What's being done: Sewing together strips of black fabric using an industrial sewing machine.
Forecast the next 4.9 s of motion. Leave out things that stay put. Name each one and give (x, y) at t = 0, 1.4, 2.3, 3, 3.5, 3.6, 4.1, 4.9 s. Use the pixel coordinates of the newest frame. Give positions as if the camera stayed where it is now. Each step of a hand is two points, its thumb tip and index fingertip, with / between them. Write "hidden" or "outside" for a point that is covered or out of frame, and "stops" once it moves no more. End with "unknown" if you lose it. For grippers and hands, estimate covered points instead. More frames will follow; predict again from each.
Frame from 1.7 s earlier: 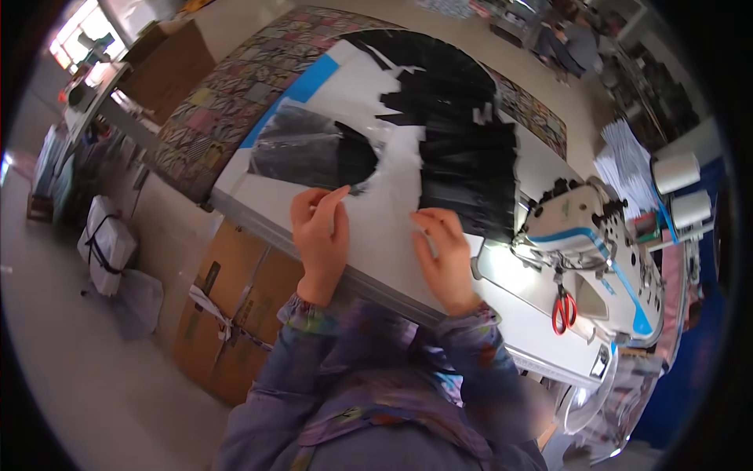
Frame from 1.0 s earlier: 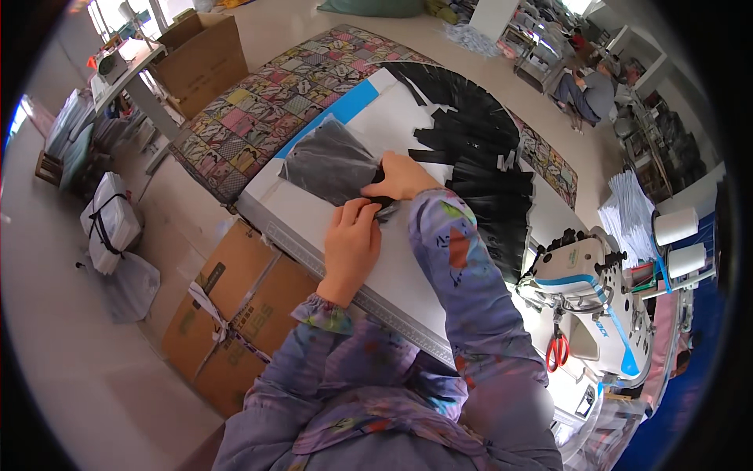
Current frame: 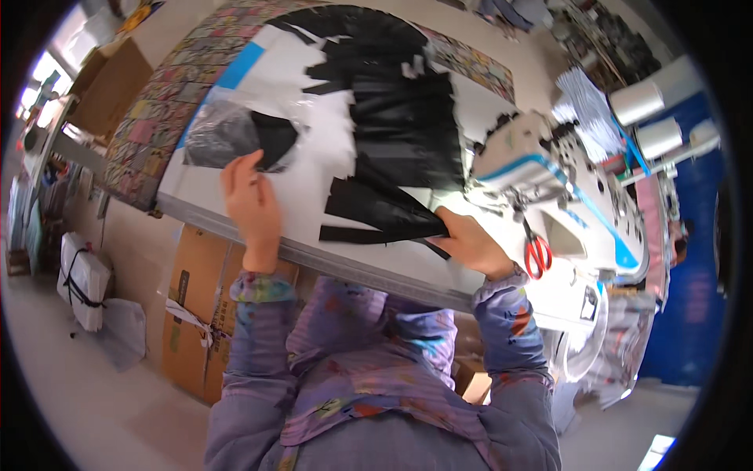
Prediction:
bunch of black fabric strips: (382, 212) (458, 235) stops
chain of sewn black strips: (394, 100) (394, 100) (394, 100) (394, 100) (421, 123) stops
left hand: (273, 180)/(271, 157) (431, 218)/(444, 216) (438, 213)/(455, 209) (433, 208)/(448, 207) (433, 198)/(452, 193) (436, 197)/(452, 190) (437, 230)/(435, 219) (439, 217)/(446, 210)
right hand: (428, 237)/(435, 223) (462, 240)/(461, 221) (464, 239)/(462, 215) (465, 242)/(462, 218) (469, 241)/(464, 221) (473, 244)/(467, 226) (468, 250)/(458, 236) (464, 245)/(458, 217)

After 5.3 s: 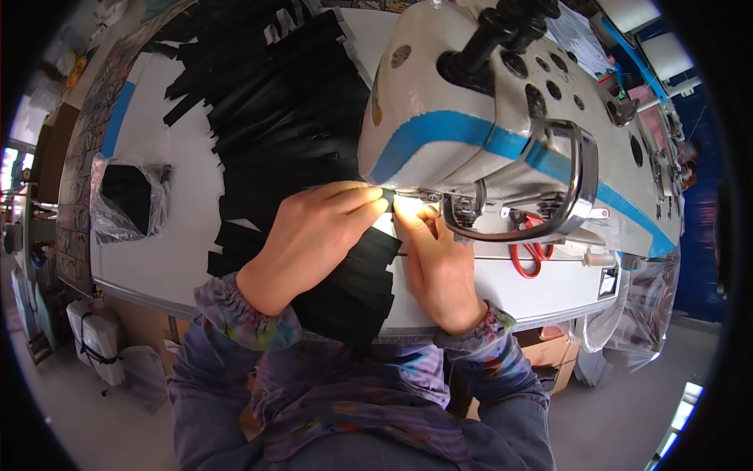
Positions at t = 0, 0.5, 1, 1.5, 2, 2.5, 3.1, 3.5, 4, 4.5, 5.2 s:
black fabric strip: (379, 200) (378, 201) (361, 183) hidden hidden hidden hidden hidden hidden hidden hidden
black fabric strip: hidden hidden hidden (373, 221) (377, 201) (377, 202) (353, 181) hidden hidden hidden hidden
black fabric strip: hidden hidden hidden hidden (371, 232) (371, 232) (373, 215) (375, 207) (376, 202) (376, 194) hidden
left hand: (359, 224)/(374, 205) (358, 223)/(374, 205) (355, 213)/(362, 201) (355, 214)/(368, 200) (359, 225)/(375, 207) (358, 223)/(377, 203) (353, 210)/(371, 196) (359, 223)/(369, 216) (361, 222)/(380, 208) (358, 214)/(373, 200) (365, 267)/(368, 247)

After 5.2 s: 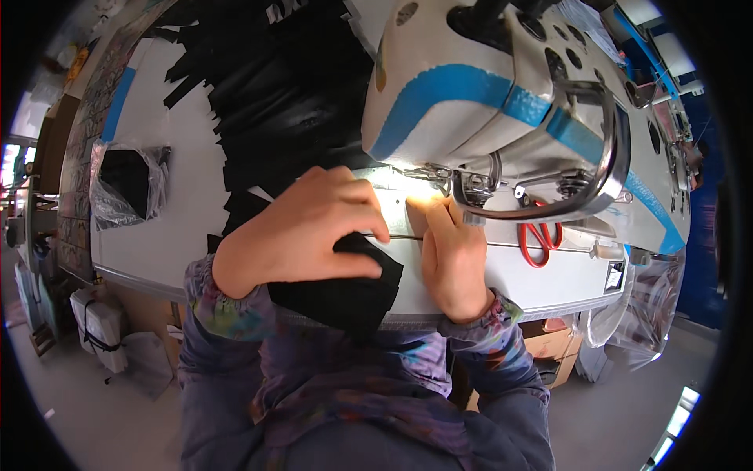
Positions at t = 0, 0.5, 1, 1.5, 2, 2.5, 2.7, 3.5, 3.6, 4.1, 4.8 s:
black fabric strip: hidden (363, 200) (283, 186) (287, 185) (286, 179) (283, 169) (281, 161) hidden hidden hidden hidden
black fabric strip: hidden (369, 232) (369, 232) (369, 232) (369, 232) (370, 218) (370, 211) (376, 176) (377, 176) (376, 178) (347, 155)
left hand: (368, 251)/(371, 231) (369, 191)/(357, 187) (362, 200)/(366, 190) (360, 207)/(375, 187) (359, 207)/(377, 191) (359, 191)/(372, 176) (357, 183)/(373, 164) (358, 204)/(380, 188) (356, 205)/(378, 188) (361, 205)/(383, 187) (359, 184)/(366, 174)
right hand: (437, 228)/(415, 201) (441, 231)/(421, 203) (422, 233)/(398, 195) (421, 231)/(397, 192) (423, 229)/(400, 191) (425, 229)/(401, 196) (431, 230)/(409, 196) (423, 231)/(396, 190) stops

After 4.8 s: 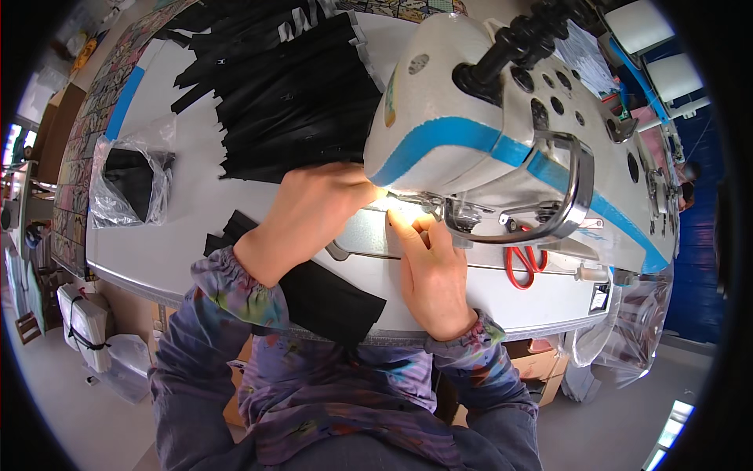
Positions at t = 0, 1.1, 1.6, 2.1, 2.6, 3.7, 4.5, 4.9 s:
black fabric strip: hidden (314, 222) (290, 200) (296, 192) (295, 188) hidden hidden hidden
black fabric strip: hidden hidden hidden hidden hidden (291, 200) (290, 187) (288, 176)
left hand: (355, 203)/(362, 194) (320, 236)/(346, 214) (344, 228)/(362, 210) (350, 224)/(379, 203) (356, 222)/(376, 202) (356, 219)/(367, 211) (354, 211)/(378, 198) (351, 199)/(366, 189)
right hand: (416, 252)/(391, 214) (415, 248)/(398, 230) (417, 248)/(397, 216) (407, 252)/(402, 242) (410, 254)/(402, 228) (414, 250)/(388, 213) (417, 252)/(389, 212) (419, 259)/(394, 232)

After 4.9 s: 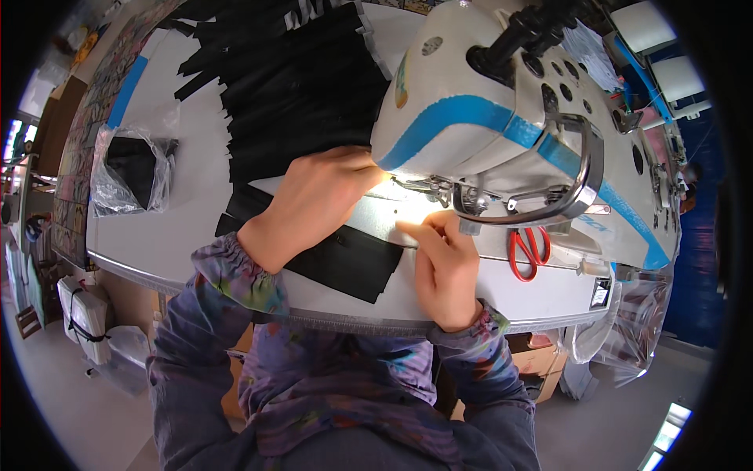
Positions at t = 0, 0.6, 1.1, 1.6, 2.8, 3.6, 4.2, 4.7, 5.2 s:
black fabric strip: hidden (298, 198) (299, 189) (300, 190) (291, 175) hidden hidden hidden hidden
black fabric strip: hidden (361, 248) (361, 248) (361, 248) (363, 224) (323, 188) (322, 185) (311, 173) hidden
black fabric strip: hidden (319, 240) (319, 240) (319, 240) (319, 240) (319, 240) (319, 240) (319, 240) (301, 197)
left hand: (357, 187)/(373, 177) (353, 219)/(369, 205) (361, 213)/(379, 197) (363, 214)/(381, 197) (357, 183)/(370, 175) (367, 209)/(379, 196) (367, 205)/(384, 196) (367, 194)/(375, 187) (360, 207)/(375, 194)
right hand: (424, 249)/(400, 221) (419, 242)/(395, 203) (422, 238)/(400, 201) (422, 238)/(401, 202) (423, 247)/(402, 213) (418, 238)/(393, 198) (420, 239)/(397, 201) (421, 239)/(399, 201) (415, 250)/(388, 215)

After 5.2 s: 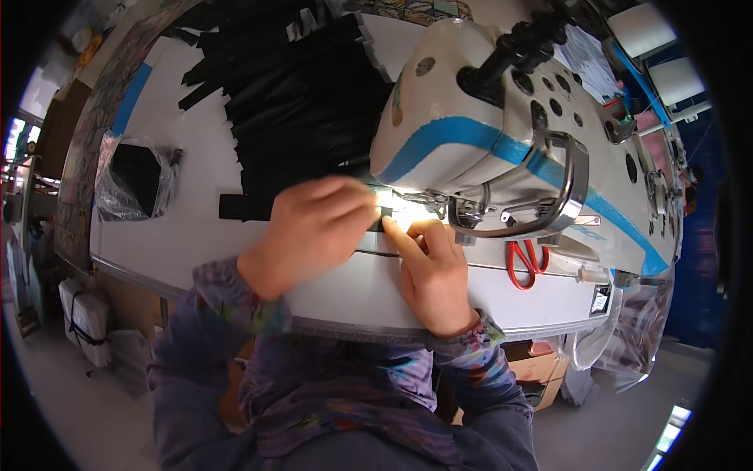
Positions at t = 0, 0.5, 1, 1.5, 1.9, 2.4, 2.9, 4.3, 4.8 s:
chain of sewn black strips: (304, 104) (304, 104) (304, 104) (304, 104) (307, 99) (296, 79) stops
black fabric strip: (300, 210) (297, 203) (300, 200) (301, 189) (297, 171) hidden hidden hidden hidden
bunch of black fabric strips: hidden hidden hidden hidden hidden (138, 183) (161, 174) (286, 225) (324, 249)
left hand: (358, 218)/(373, 205) (352, 225)/(376, 205) (360, 223)/(384, 204) (364, 215)/(384, 198) (365, 196)/(372, 189) (245, 213)/(254, 200) (197, 217)/(179, 199) (324, 264)/(334, 247) (340, 250)/(325, 217)
right hand: (413, 259)/(385, 225) (413, 248)/(391, 209) (417, 245)/(397, 211) (417, 250)/(396, 214) (417, 250)/(396, 213) (289, 219)/(271, 199) (170, 181)/(173, 160) (369, 242)/(365, 224) (378, 247)/(383, 227)

